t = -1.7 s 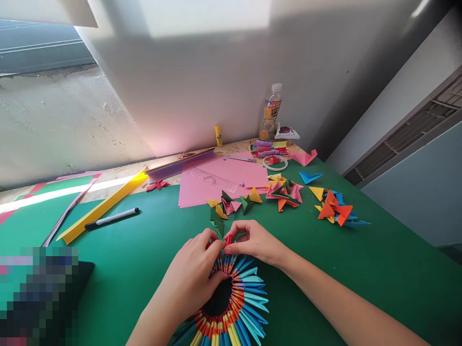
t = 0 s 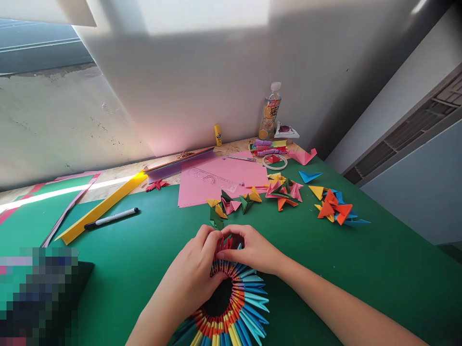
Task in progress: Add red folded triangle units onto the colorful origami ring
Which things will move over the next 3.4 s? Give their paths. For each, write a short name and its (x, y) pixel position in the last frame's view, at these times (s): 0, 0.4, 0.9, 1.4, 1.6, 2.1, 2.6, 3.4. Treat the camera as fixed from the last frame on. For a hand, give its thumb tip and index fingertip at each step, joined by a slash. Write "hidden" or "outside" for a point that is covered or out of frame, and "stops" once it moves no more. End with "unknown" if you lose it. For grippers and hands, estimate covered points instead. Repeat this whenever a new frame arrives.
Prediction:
left hand: (218, 267)/(227, 245) (217, 267)/(227, 244) (210, 255)/(215, 245) (208, 253)/(215, 254) (210, 254)/(216, 255) (209, 251)/(217, 249) (211, 280)/(231, 234) (216, 267)/(230, 244)
right hand: (216, 258)/(216, 244) (216, 260)/(219, 252) (216, 259)/(219, 250) (213, 262)/(217, 253) (214, 263)/(218, 255) (215, 261)/(218, 252) (213, 257)/(217, 245) (220, 249)/(219, 245)

